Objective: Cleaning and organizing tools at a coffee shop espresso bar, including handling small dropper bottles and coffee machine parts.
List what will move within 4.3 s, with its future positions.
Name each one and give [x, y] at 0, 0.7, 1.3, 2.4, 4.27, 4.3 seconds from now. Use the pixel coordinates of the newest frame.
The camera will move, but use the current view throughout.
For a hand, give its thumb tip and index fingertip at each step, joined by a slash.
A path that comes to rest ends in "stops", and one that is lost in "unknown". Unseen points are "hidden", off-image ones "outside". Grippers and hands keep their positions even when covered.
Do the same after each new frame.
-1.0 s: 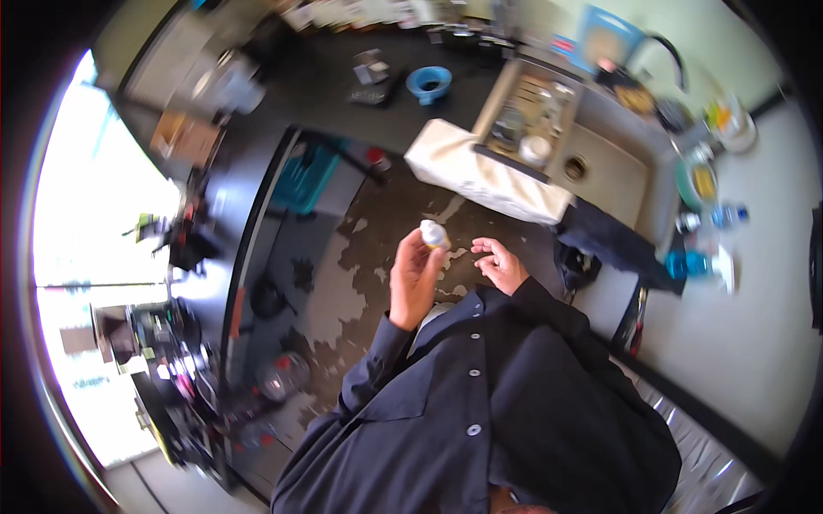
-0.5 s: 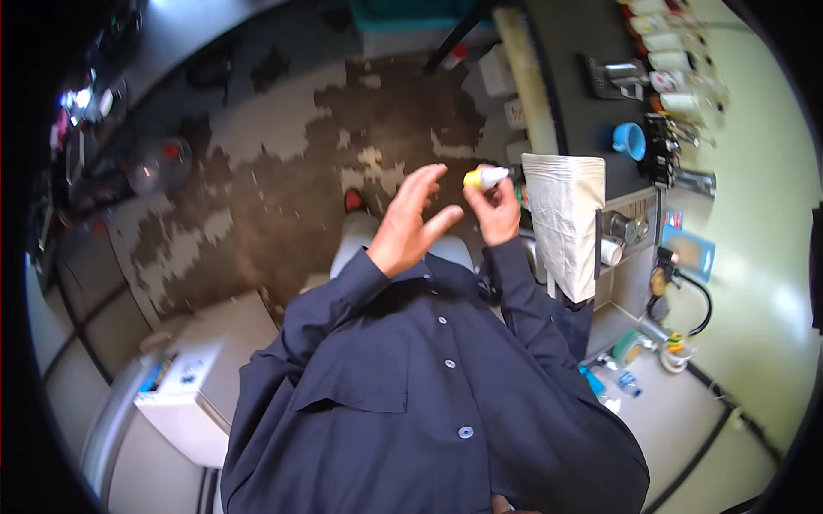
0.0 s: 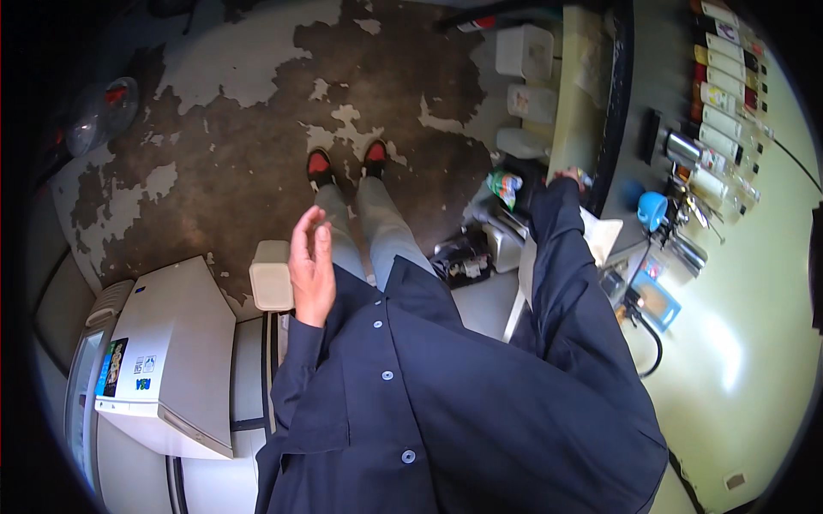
left hand: [326, 228]/[322, 209] [215, 278]/[206, 241] [88, 397]/[83, 377] unknown
right hand: [572, 175]/[576, 185] [296, 92]/[303, 108] unknown

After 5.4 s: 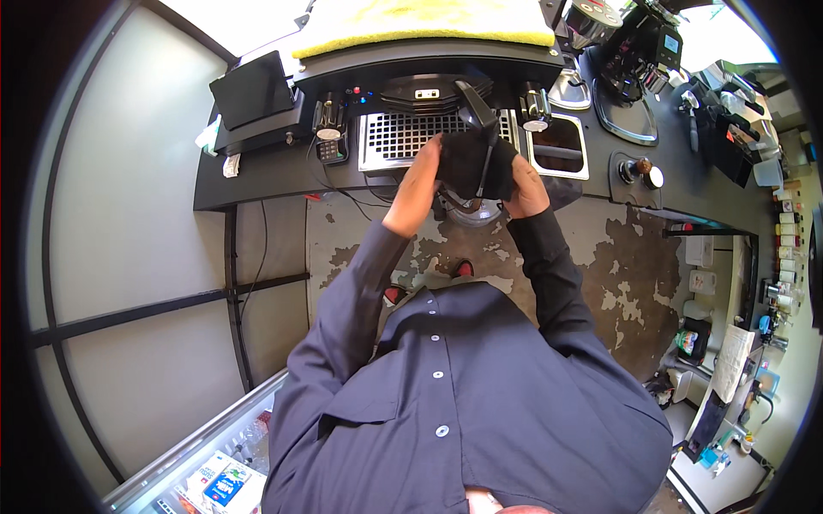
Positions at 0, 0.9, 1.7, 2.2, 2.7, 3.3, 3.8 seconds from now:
black cleaning cloth: [476, 163] [482, 172] [553, 159] [438, 142] [444, 256] [378, 225] [313, 195]
espresso machine steam wand: [486, 167] [493, 140] [493, 167] stops
left hand: [432, 154]/[443, 141] [475, 181]/[468, 166] [438, 221]/[444, 209] [392, 255]/[406, 244] [357, 244]/[380, 234] [267, 263]/[294, 252] [271, 209]/[299, 194]
right hand: [513, 156]/[492, 145] [488, 181]/[488, 166] [552, 157]/[555, 144] [455, 143]/[445, 132] [463, 237]/[459, 229] [427, 115]/[432, 112] [343, 176]/[326, 173]

